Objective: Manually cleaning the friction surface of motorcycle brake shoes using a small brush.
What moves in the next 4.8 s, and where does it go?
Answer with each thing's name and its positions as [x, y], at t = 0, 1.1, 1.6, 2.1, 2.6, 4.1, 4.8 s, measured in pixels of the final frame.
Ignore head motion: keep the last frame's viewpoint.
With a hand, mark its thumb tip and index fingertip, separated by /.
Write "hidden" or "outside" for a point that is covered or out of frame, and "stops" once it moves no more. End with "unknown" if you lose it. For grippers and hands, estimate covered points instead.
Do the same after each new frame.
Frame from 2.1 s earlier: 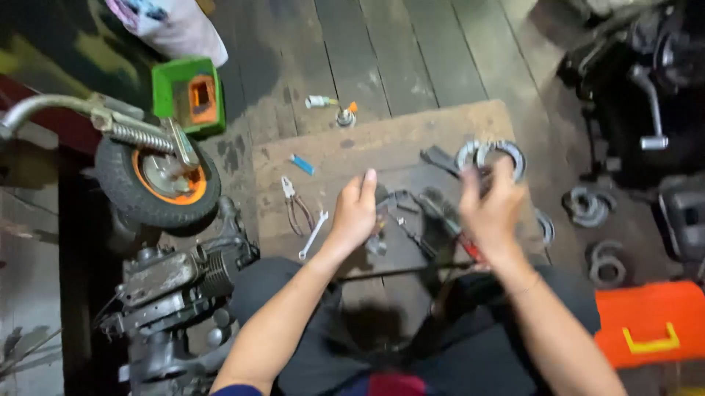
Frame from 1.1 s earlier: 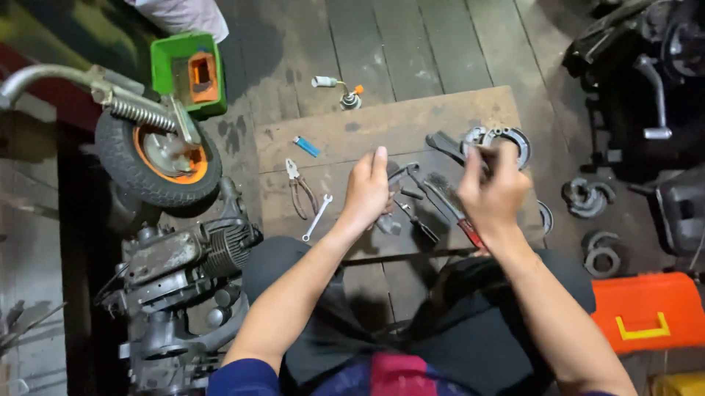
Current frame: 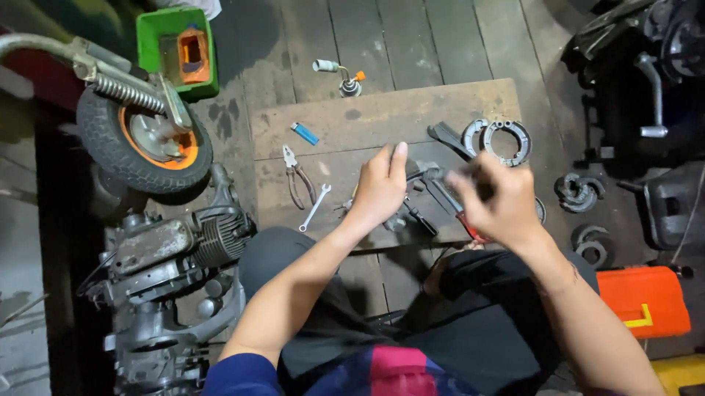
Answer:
curved grey metal brake shoe: [405, 183] [394, 183] [389, 178] [382, 181] [382, 181] [376, 171] [379, 179]
small dark wire brush: [478, 185] [491, 199] [431, 221] [427, 194] [448, 204] [416, 248] [452, 191]
left hand: [402, 143]/[408, 167] [390, 147]/[399, 168] [383, 138]/[398, 157] [374, 142]/[384, 162] [378, 141]/[386, 165] [370, 133]/[382, 151] [379, 139]/[385, 152]
right hand: [448, 173]/[463, 178] [463, 182]/[473, 185] [433, 228]/[428, 216] [419, 200]/[427, 203] [435, 205]/[436, 202] [415, 259]/[425, 249] [436, 192]/[442, 174]

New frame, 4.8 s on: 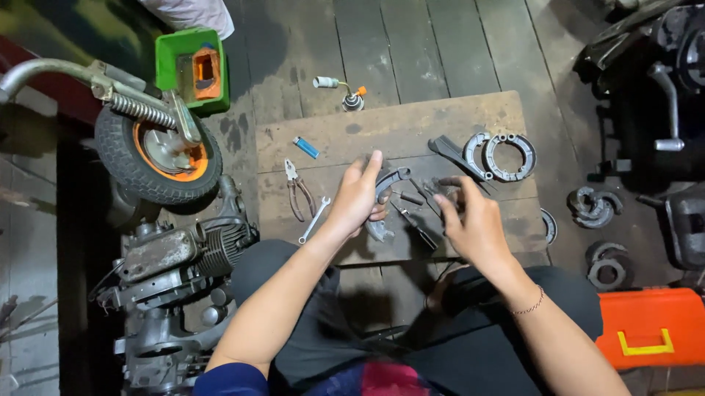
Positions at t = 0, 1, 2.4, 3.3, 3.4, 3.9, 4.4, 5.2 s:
curved grey metal brake shoe: [379, 188] [383, 190] [395, 189] [398, 187] [398, 186] [398, 185] [401, 196] [408, 188]
small dark wire brush: [453, 200] [420, 237] [442, 206] [449, 197] [452, 196] [453, 198] [441, 202] [443, 203]
left hand: [378, 150]/[385, 162] [377, 157]/[381, 170] [393, 167]/[383, 166] [395, 168]/[382, 163] [395, 167]/[382, 163] [396, 167]/[385, 166] [400, 168]/[399, 177] [402, 177]/[405, 190]
right hand: [437, 201]/[443, 183] [421, 233]/[413, 230] [439, 206]/[432, 195] [449, 194]/[435, 203] [447, 192]/[436, 197] [446, 189]/[436, 207] [436, 190]/[432, 196] [433, 197]/[428, 220]

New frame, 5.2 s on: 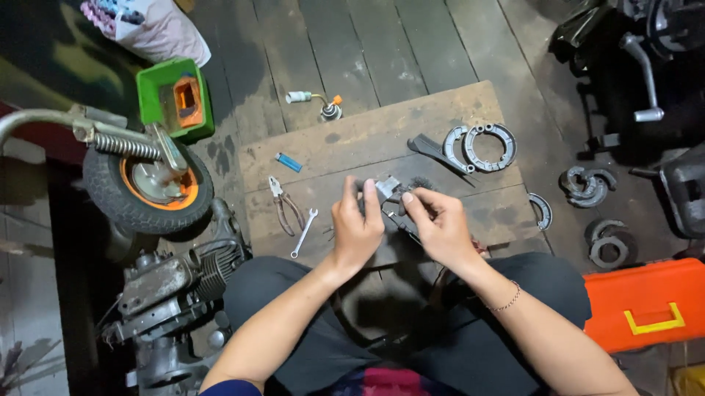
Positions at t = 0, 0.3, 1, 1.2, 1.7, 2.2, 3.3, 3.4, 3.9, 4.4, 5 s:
curved grey metal brake shoe: [378, 191] [378, 194] [381, 202] [376, 198] [352, 185] [358, 211] [374, 213] [374, 213] [372, 207] [368, 205] [365, 193]
small dark wire brush: [416, 202] [420, 205] [416, 215] [421, 212] [439, 199] [437, 205] [435, 206] [428, 198] [428, 202] [458, 185] [445, 193]
left hand: [369, 182]/[375, 194] [369, 184]/[373, 199] [389, 192]/[383, 194] [380, 188]/[375, 191] [340, 169]/[346, 185] [345, 158]/[368, 180] [376, 169]/[386, 192] [373, 170]/[385, 192] [377, 167]/[379, 179] [368, 167]/[377, 179] [380, 186]/[373, 188]
right hand: [406, 197]/[404, 221] [412, 199]/[410, 221] [402, 211]/[404, 227] [407, 204]/[407, 225] [427, 188]/[423, 205] [428, 195]/[425, 215] [421, 196]/[423, 200] [418, 191]/[420, 195] [415, 198]/[422, 202] [444, 173]/[453, 174] [430, 183]/[428, 179]

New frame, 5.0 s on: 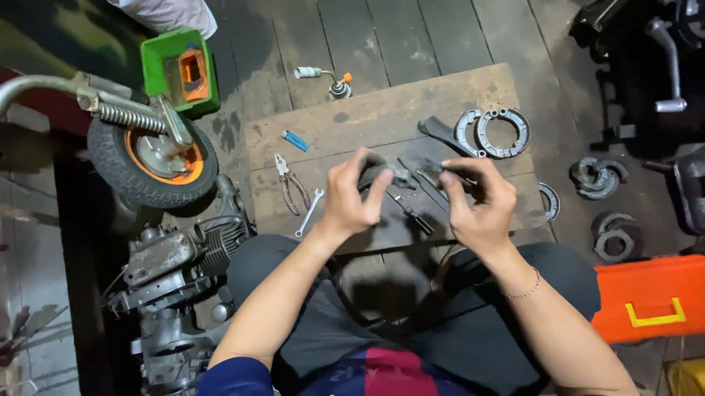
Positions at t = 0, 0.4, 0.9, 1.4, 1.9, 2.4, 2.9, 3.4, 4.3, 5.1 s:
curved grey metal brake shoe: [376, 176] [364, 181] [364, 198] [364, 199] [341, 193] [348, 191] [355, 188] [352, 188] [358, 192] [364, 193]
small dark wire brush: [458, 179] [463, 184] [441, 200] [436, 206] [455, 177] [453, 170] [461, 172] [455, 177] [452, 184] [443, 189]
left hand: [391, 169]/[384, 172] [383, 193]/[366, 171] [373, 213]/[364, 182] [372, 207]/[364, 181] [315, 155]/[349, 153] [328, 151]/[360, 162] [340, 145]/[365, 159] [338, 149]/[360, 151] [349, 156]/[369, 157] [357, 160]/[374, 160]
right hand: [444, 169]/[441, 165] [451, 180]/[453, 174] [439, 194]/[436, 198] [429, 198]/[423, 195] [445, 175]/[447, 167] [439, 167]/[445, 157] [447, 165]/[453, 161] [439, 172]/[448, 167] [439, 178]/[445, 174] [432, 188]/[438, 185]

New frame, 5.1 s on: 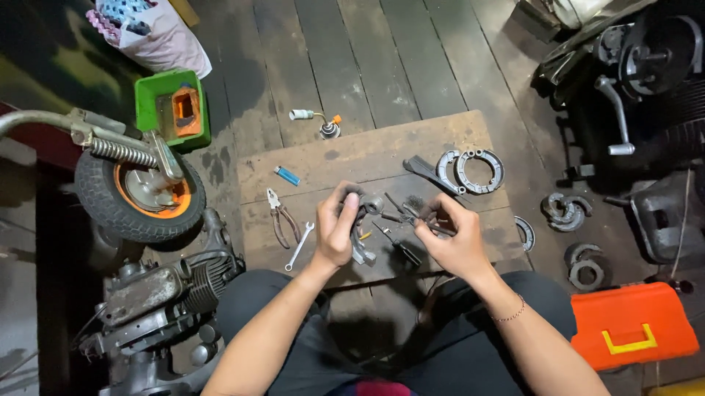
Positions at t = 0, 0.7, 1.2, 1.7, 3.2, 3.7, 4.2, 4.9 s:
curved grey metal brake shoe: [357, 227] [375, 214] [373, 207] [358, 203] [358, 218] [364, 216] stops
small dark wire brush: [427, 223] [447, 223] [425, 248] [418, 272] [422, 228] [446, 202] [446, 203] [444, 209]
left hand: [351, 196]/[365, 196] [368, 202]/[374, 213] [364, 191]/[367, 202] [338, 182]/[355, 204] [334, 205]/[356, 210] [340, 201]/[360, 209] stops
right hand: [417, 222]/[423, 219] [432, 212]/[438, 211] [402, 254]/[413, 246] [413, 285]/[410, 270] [407, 237]/[408, 221] [429, 199]/[424, 192] [430, 196]/[423, 192] [432, 203]/[427, 207]

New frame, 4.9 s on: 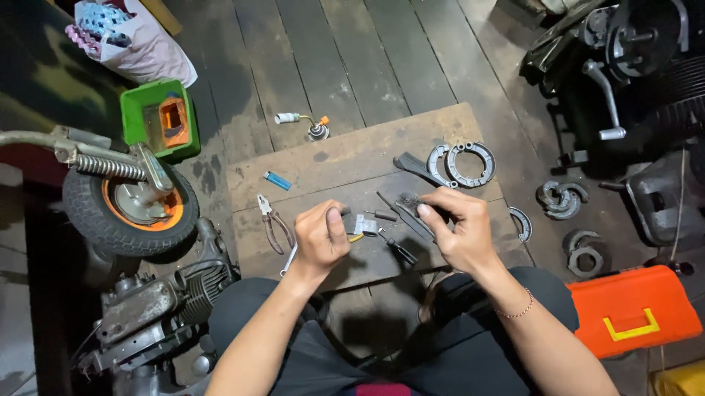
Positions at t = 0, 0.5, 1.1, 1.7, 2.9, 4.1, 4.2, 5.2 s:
small dark wire brush: [434, 210] [418, 220] [413, 230] [410, 233] [405, 225] [379, 243] [378, 245] [407, 232]
left hand: [330, 210]/[352, 216] [329, 208]/[349, 216] [325, 208]/[349, 214] [342, 218]/[353, 220] [339, 209]/[352, 215] [322, 205]/[341, 213] [322, 205]/[342, 212] [337, 210]/[350, 216]
right hand: [421, 204]/[417, 209] [405, 214]/[398, 212] [402, 225]/[395, 223] [403, 223]/[397, 224] [400, 218]/[391, 214] [386, 249]/[387, 249] [385, 248]/[386, 249] [395, 229]/[394, 230]

